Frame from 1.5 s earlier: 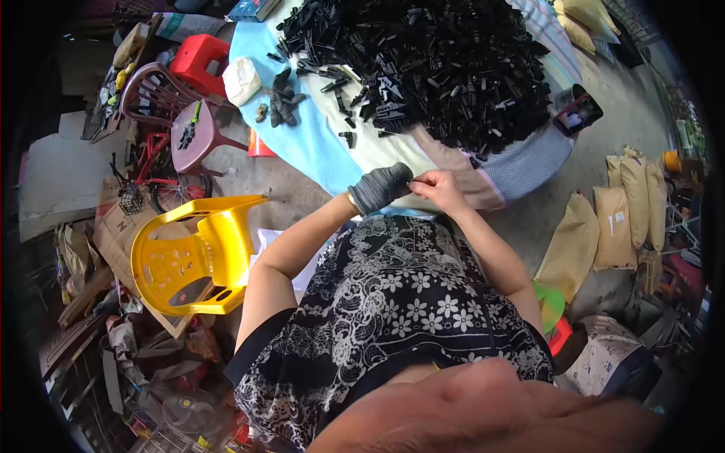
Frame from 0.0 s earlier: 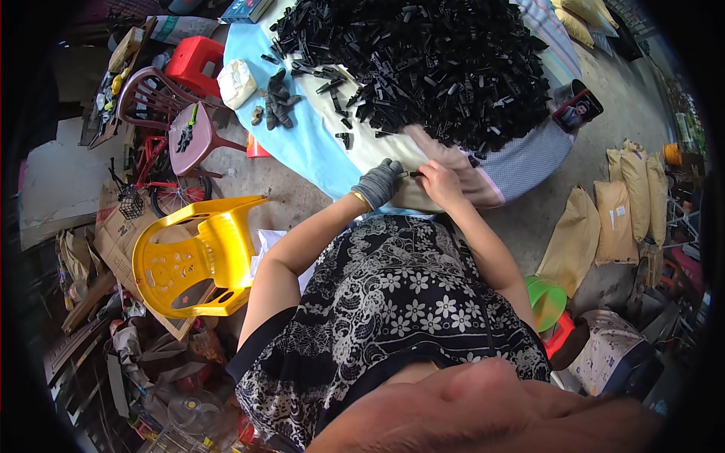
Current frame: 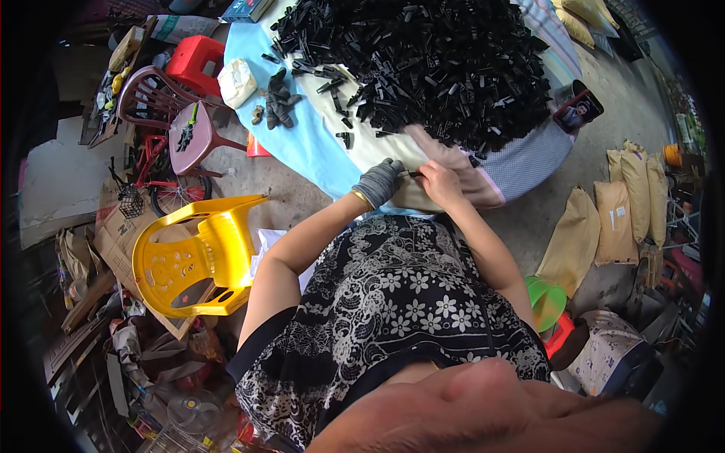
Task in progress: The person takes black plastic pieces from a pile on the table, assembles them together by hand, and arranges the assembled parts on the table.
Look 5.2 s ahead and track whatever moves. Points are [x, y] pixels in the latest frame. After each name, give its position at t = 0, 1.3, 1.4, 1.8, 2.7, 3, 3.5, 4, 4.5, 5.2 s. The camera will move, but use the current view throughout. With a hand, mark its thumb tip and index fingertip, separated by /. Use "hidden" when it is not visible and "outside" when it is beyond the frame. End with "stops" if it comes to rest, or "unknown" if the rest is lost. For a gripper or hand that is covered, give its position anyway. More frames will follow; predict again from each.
black plastic piece: [415, 174] hidden hidden [418, 185] [431, 156] [426, 170] [415, 179] [400, 202] [394, 214] [404, 182]
black plastic piece: hidden hidden hidden hidden hidden hidden hidden [386, 160] [391, 173] [396, 186]
left hand: [399, 182]/[399, 169] [418, 179]/[416, 177] [418, 180]/[415, 176] [415, 201]/[421, 173] [391, 108]/[392, 101] [397, 134]/[398, 126] [385, 207]/[390, 193] [388, 172]/[389, 168] [387, 186]/[388, 179] [389, 194]/[387, 186]
right hand: [418, 177]/[419, 172] [420, 179]/[422, 174] [420, 179]/[422, 173] [407, 193]/[407, 192] [433, 160]/[434, 155] [428, 173]/[429, 168] [419, 186]/[418, 182] [403, 204]/[403, 194] [391, 220]/[389, 212] [413, 188]/[411, 183]

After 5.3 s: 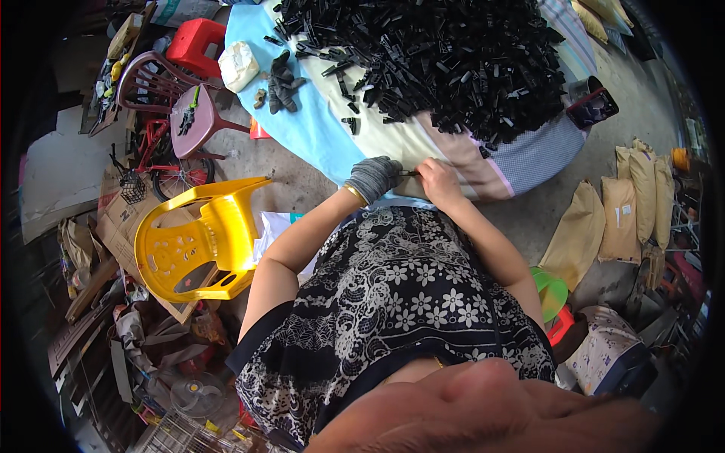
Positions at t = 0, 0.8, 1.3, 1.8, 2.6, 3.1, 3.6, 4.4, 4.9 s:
black plastic piece: [412, 172] [420, 168] [426, 171] [433, 175] [419, 180] stops
black plastic piece: hidden hidden hidden hidden hidden hidden [505, 253] [440, 145] [422, 148]
left hand: [397, 181]/[393, 174] [407, 172]/[407, 169] [419, 173]/[416, 169] [425, 190]/[432, 163] [428, 110]/[422, 94] [396, 125]/[393, 112] [386, 138]/[385, 124] [393, 143]/[387, 134] [398, 155]/[394, 143]
right hand: [421, 176]/[419, 173] [421, 173]/[422, 170] [423, 174]/[424, 169] [416, 179]/[416, 180] [437, 129]/[447, 119] [459, 128]/[460, 110] unknown

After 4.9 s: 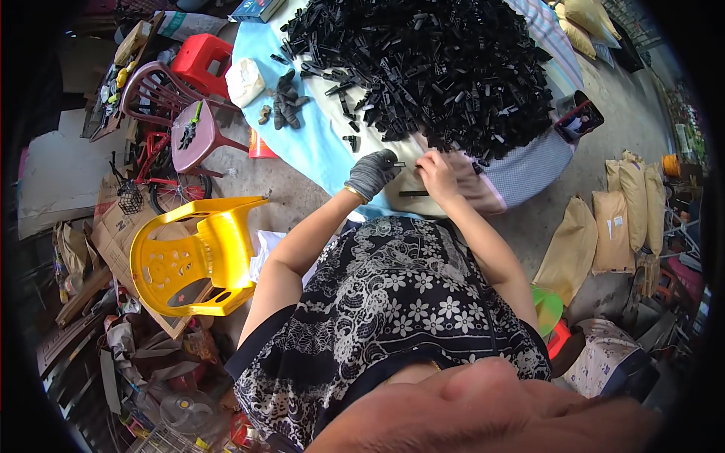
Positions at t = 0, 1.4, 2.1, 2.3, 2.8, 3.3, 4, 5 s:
black plastic piece: [418, 166] [416, 171] [417, 175] [418, 176] [419, 179] [413, 188] stops
black plastic piece: hidden hidden hidden hidden hidden [437, 151] [417, 166] hidden
left hand: [395, 172]/[391, 161] [408, 175]/[404, 168] [417, 172]/[414, 169] [419, 177]/[416, 172] [412, 192]/[408, 175] [421, 136]/[413, 122] [404, 173]/[399, 166] [421, 172]/[418, 164]
right hand: [418, 172]/[419, 167] [422, 174]/[420, 169] [421, 176]/[420, 168] [424, 176]/[423, 170] [409, 187]/[412, 183] [438, 159]/[439, 154] [426, 170]/[424, 165] [428, 173]/[428, 167]

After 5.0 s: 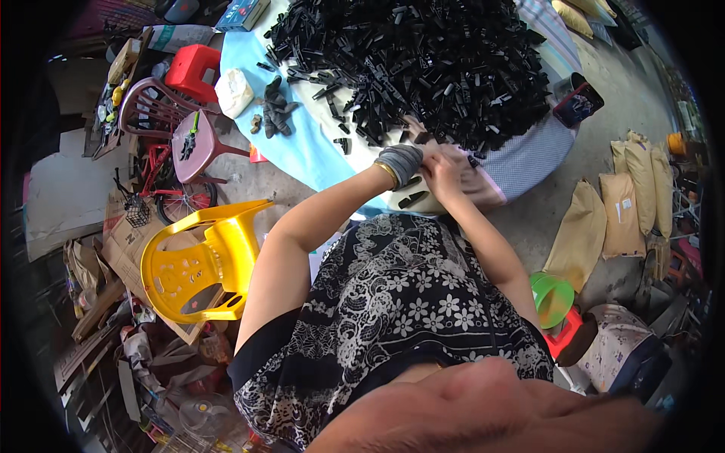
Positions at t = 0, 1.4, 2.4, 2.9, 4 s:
black plastic piece: hidden [421, 139] [405, 160] [405, 158] [415, 160]
left hand: [416, 168]/[413, 160] [379, 166]/[381, 153] [388, 165]/[386, 157] [395, 166]/[391, 159] [405, 163]/[406, 159]
right hand: [423, 169]/[423, 163] [427, 141]/[425, 132] [413, 159]/[413, 156] [418, 160]/[415, 152] [416, 165]/[414, 157]

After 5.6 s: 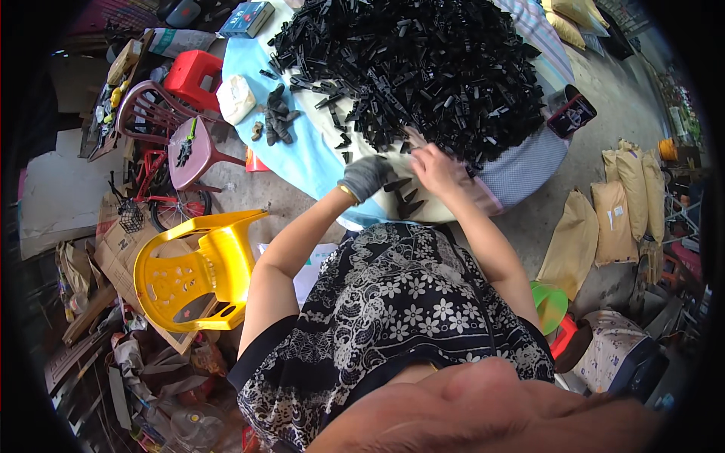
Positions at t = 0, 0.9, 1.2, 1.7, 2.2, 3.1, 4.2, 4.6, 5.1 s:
black plastic piece: hidden [417, 166] [411, 169] [408, 169] [412, 169] [416, 167] [394, 183] stops
left hand: [388, 176]/[387, 170] [382, 142]/[381, 130] [383, 152]/[382, 143] [403, 177]/[392, 168] [405, 177]/[396, 168] [409, 174]/[407, 163] [383, 129]/[369, 119] [389, 166]/[389, 158] [401, 174]/[395, 167]

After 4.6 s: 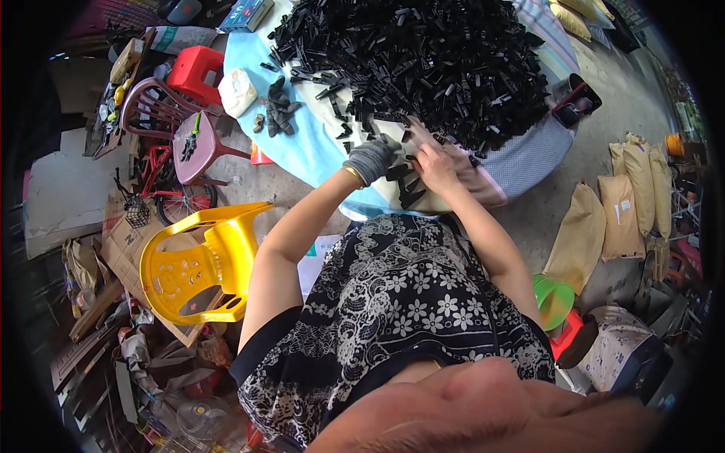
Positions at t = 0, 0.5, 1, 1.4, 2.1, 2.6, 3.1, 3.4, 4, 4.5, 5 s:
black plastic piece: [411, 157] [408, 159] hidden hidden [408, 160] [390, 170] [390, 170] [390, 170] hidden hidden hidden
black plastic piece: hidden hidden hidden hidden hidden [435, 142] [414, 152] [413, 155] [408, 158] [414, 157] hidden
left hand: [392, 156]/[392, 148] [404, 164]/[398, 157] [413, 166]/[408, 155] [409, 169]/[408, 157] [409, 175]/[407, 154] [390, 159]/[388, 150] [385, 122]/[384, 114] [391, 153]/[388, 145] [396, 166]/[385, 163] [406, 171]/[396, 159] [403, 172]/[405, 166]
right hand: [414, 161]/[419, 160] [415, 162]/[416, 158] [413, 161]/[415, 156] [416, 161]/[414, 154] [405, 165]/[405, 166] [437, 148]/[438, 142] [419, 155]/[418, 149] [417, 157]/[414, 151] [417, 159]/[413, 155] stops

